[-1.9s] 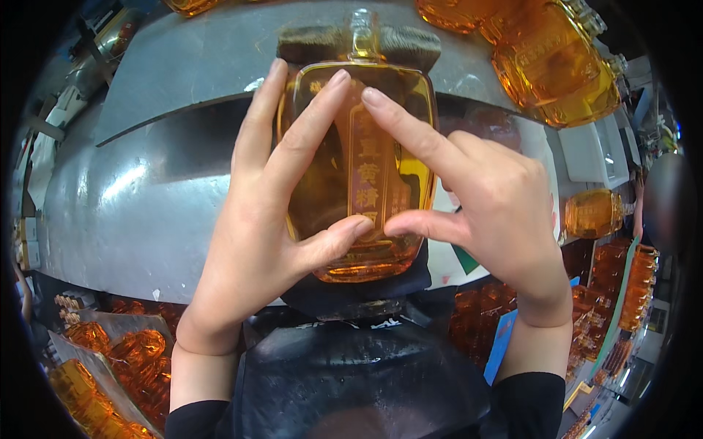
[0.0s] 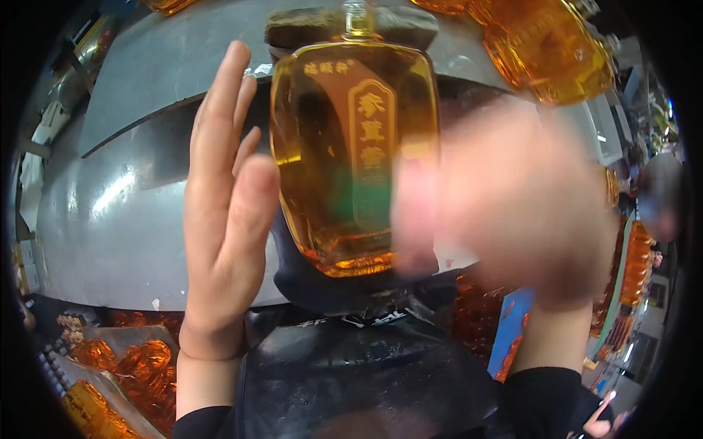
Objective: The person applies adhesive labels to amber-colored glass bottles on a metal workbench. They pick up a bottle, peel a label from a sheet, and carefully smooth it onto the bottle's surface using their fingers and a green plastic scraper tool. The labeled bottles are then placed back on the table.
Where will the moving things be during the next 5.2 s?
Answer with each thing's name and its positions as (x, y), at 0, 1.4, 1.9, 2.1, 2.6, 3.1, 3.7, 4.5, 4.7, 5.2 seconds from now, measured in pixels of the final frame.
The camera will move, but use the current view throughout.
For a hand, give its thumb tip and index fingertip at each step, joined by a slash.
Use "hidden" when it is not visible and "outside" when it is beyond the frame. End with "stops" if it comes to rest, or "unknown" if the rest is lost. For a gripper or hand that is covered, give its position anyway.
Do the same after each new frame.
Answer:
amber glass bottle: (354, 154) (357, 156) (326, 144) (326, 144) (326, 144) hidden (117, 13) (111, 16) stops
amber glass bottle: hidden hidden hidden hidden hidden hidden hidden outside (107, 416) (322, 165)
green plastic scraper: (368, 206) (361, 90) (408, 81) (437, 174) (456, 307) (506, 225) (519, 177) (508, 205) (558, 191) (542, 205)
left hand: (244, 156)/(232, 64) (281, 56)/(289, 16) (215, 104)/(250, 47) (196, 68)/(222, 27) outside unknown
right hand: (431, 251)/(403, 253) (417, 85)/(403, 25) (432, 171)/(410, 168) (376, 326)/(403, 321) (451, 313)/(465, 301) (495, 230)/(508, 213) (506, 172)/(508, 156) (514, 206)/(520, 187) (571, 195)/(578, 175) (539, 166)/(533, 157)

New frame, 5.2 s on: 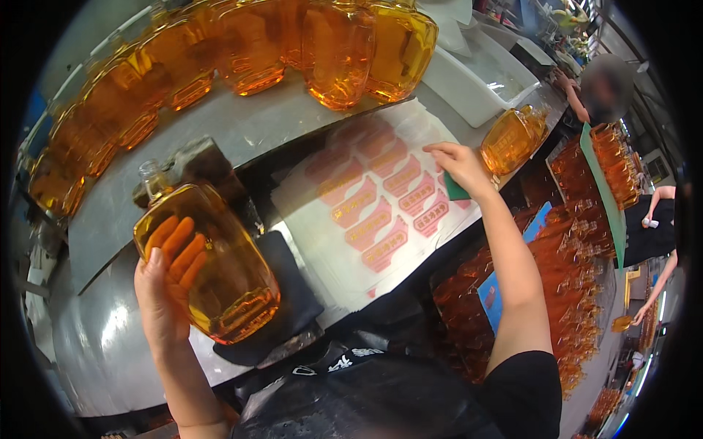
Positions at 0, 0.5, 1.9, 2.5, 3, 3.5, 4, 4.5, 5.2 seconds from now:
green plastic scraper: (457, 187) (415, 133) hidden (288, 287) (287, 284) (294, 187) (149, 194) (255, 376) (278, 273)
pink and gold label: (376, 146) (375, 146) (205, 252) (206, 249) (208, 247) (208, 246) (208, 246) (208, 246) (204, 251)
left hand: (148, 247)/(166, 222) (128, 267)/(153, 243) (224, 284)/(177, 220) unknown
right hand: (432, 154)/(425, 149) (385, 125)/(377, 101) (245, 281)/(193, 218) (251, 287)/(199, 214) (250, 287)/(200, 212) (234, 131)/(234, 118) (190, 194)/(159, 191) (275, 346)/(268, 334) (244, 262)/(201, 195)

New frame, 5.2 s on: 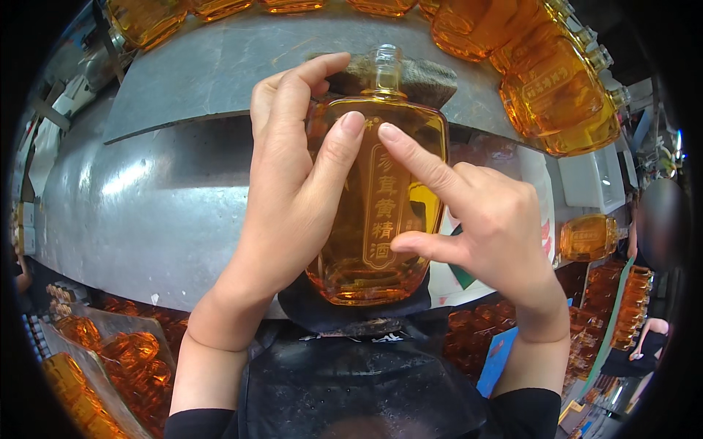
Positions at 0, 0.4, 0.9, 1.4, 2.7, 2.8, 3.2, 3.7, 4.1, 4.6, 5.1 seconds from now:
amber glass bottle: (373, 198) (373, 198) (373, 198) (353, 250) (141, 23) stops
amber glass bottle: hidden hidden hidden hidden (61, 373) (62, 349) (49, 323) (325, 192) (326, 209) (345, 193) (333, 199)
green plastic scraper: (462, 272) (382, 141) (471, 254) (505, 310) (533, 206) (547, 224) (581, 235) (513, 233) (524, 193) (515, 189) (513, 186)
pink and gold label: hidden hidden hidden hidden hidden hidden (515, 199) (512, 193) (507, 182) (503, 179) (500, 178)
left hand: (346, 119)/(341, 65) (221, 133)/(246, 78) (268, 65)/(297, 30) (353, 180)/(318, 150) unknown
right hand: (411, 234)/(406, 129) (416, 160)/(403, 106) (344, 227)/(376, 216) (489, 306)/(509, 297) (544, 200)/(544, 179) (559, 223)/(559, 198) (599, 226)/(591, 213) (519, 199)/(511, 181) (502, 174)/(503, 148) (502, 161)/(504, 152) (499, 156)/(502, 142)

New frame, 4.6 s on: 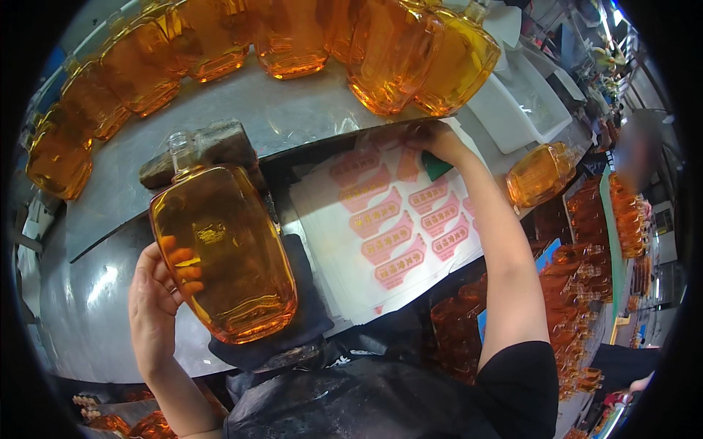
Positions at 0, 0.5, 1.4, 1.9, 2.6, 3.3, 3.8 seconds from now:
green plastic scraper: (435, 166) (431, 164) (421, 343) (270, 227) (307, 314) (309, 316) (313, 302)
pink and gold label: (409, 165) (406, 164) (226, 331) (193, 248) (211, 256) (219, 255) (226, 249)
left hand: (139, 264)/(170, 240) (143, 264)/(170, 250) (237, 357)/(247, 331) (237, 286)/(208, 248) (235, 284)/(189, 204) (238, 289)/(188, 204) (239, 289)/(188, 203)
right hand: (409, 146)/(409, 135) (403, 142)/(403, 126) (385, 251)/(401, 248) (223, 176)/(218, 162) (262, 292)/(209, 210) (261, 299)/(214, 209) (257, 247)/(241, 151)

